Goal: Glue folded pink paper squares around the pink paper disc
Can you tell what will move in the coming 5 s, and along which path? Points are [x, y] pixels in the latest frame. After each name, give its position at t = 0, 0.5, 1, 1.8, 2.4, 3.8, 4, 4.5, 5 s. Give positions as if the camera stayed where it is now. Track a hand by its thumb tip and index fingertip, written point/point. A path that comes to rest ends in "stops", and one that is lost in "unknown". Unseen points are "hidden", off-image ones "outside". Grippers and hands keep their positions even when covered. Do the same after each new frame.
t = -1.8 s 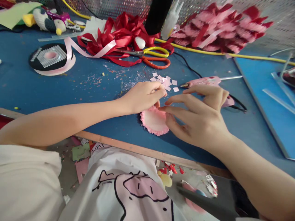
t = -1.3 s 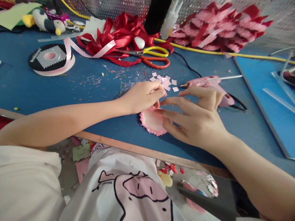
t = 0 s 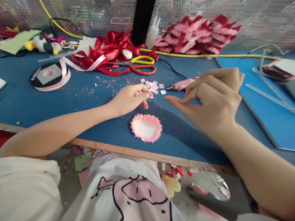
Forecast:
pink hot glue gun: [185, 84] [185, 84] [185, 84] [185, 84] [185, 84] [186, 76] [173, 84] stops
small pink paper square: hidden hidden [145, 91] [158, 101] [153, 107] [148, 107] stops
left hand: [148, 95]/[151, 98] [139, 98]/[146, 92] [142, 94]/[145, 95] [151, 103]/[155, 105] [148, 105]/[148, 107] [141, 106]/[142, 107] [141, 106]/[142, 107] stops
right hand: [165, 96]/[187, 103] [175, 90]/[179, 101] [172, 92]/[177, 101] [161, 102]/[160, 105] [158, 105]/[157, 107] [178, 91]/[190, 83] [172, 96]/[183, 90] [172, 95]/[183, 92] [174, 95]/[184, 93]

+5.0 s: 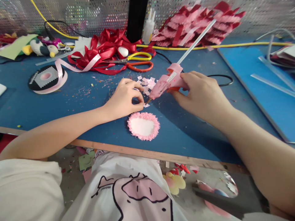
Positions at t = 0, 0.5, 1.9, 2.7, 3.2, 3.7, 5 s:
pink hot glue gun: [169, 80] [170, 78] [178, 80] stops
small pink paper square: [147, 106] [147, 105] [153, 102] [158, 100] stops
left hand: [139, 103]/[142, 106] [139, 103]/[141, 106] [148, 103]/[144, 100] [163, 104]/[157, 103] [160, 104]/[156, 104] [163, 105]/[158, 103] [156, 103]/[155, 105]
right hand: [171, 91]/[182, 88] [173, 87]/[175, 83] [154, 104]/[155, 101] [161, 100]/[159, 101] [160, 101]/[160, 100] stops

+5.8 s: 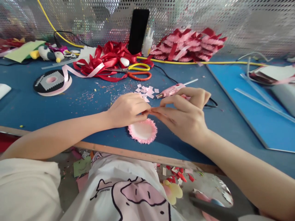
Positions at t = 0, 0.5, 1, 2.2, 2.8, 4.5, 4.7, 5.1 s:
pink-fringed paper disc: [143, 130] [143, 130] [143, 130] [143, 130] [143, 130] [143, 130] [143, 130] [142, 123]
small pink paper square: [150, 110] [156, 109] [152, 113] [151, 111] [153, 108] [143, 95] [141, 98] [144, 99]
left hand: [147, 108]/[145, 112] [153, 110]/[154, 111] [150, 118]/[148, 116] [148, 115]/[148, 115] [153, 112]/[152, 112] [143, 96]/[140, 99] [140, 100]/[140, 101] [143, 100]/[141, 101]
right hand: [152, 110]/[153, 108] [158, 107]/[155, 107] [156, 112]/[150, 114] [153, 109]/[153, 111] [155, 106]/[156, 107] [177, 97]/[191, 97] unknown

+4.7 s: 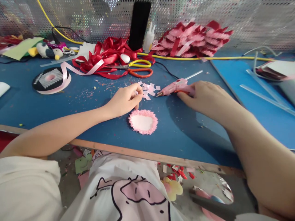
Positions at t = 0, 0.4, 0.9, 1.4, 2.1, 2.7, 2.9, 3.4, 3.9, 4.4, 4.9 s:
pink hot glue gun: [179, 87] [180, 82] [173, 90] [172, 91] [175, 93] [184, 85] stops
small pink paper square: [142, 95] [145, 96] [146, 98] [146, 98] [146, 100] [148, 98] [154, 103] [152, 107] [155, 108] [152, 113] [151, 113]
left hand: [141, 97]/[140, 98] [143, 98]/[141, 99] [143, 100]/[142, 101] [145, 100]/[142, 102] [145, 102]/[143, 103] [146, 100]/[146, 102] [154, 104]/[150, 107] [151, 107]/[148, 110] [152, 107]/[151, 112] [141, 115]/[151, 110] [137, 117]/[151, 111]

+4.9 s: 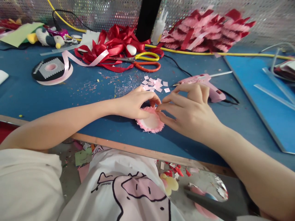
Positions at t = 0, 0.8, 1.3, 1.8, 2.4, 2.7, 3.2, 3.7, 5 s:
small pink paper square: hidden hidden hidden hidden hidden hidden hidden [146, 87] [160, 94]
left hand: [141, 114]/[156, 107] [141, 113]/[156, 108] [141, 113]/[156, 108] [147, 108]/[159, 107] [147, 107]/[159, 107] [146, 107]/[159, 107] [143, 100]/[156, 100] [137, 88]/[144, 91] [156, 94]/[158, 93]
right hand: [157, 109]/[158, 112] [157, 110]/[158, 112] [158, 109]/[158, 113] [160, 111]/[157, 113] [159, 115]/[154, 115] [160, 114]/[157, 114] [164, 109]/[155, 110] [175, 92]/[165, 91] [164, 97]/[161, 96]

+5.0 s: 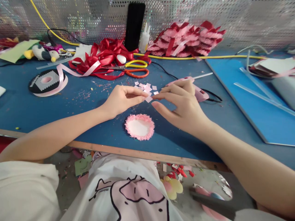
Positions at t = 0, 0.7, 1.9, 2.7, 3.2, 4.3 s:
pink hot glue gun: [184, 82] [184, 82] [184, 82] [169, 83] [165, 86] [165, 87]
small pink paper square: [149, 99] [150, 103] [145, 108] [142, 107] stops
left hand: [145, 99]/[148, 97] [148, 101]/[146, 101] [138, 107]/[139, 107] [136, 106]/[136, 106] [136, 106]/[137, 107] [139, 108]/[137, 107]
right hand: [153, 101]/[151, 100] [154, 102]/[154, 106] [173, 88]/[182, 90] [167, 95]/[176, 89] [166, 96]/[173, 92] [173, 88]/[168, 83]

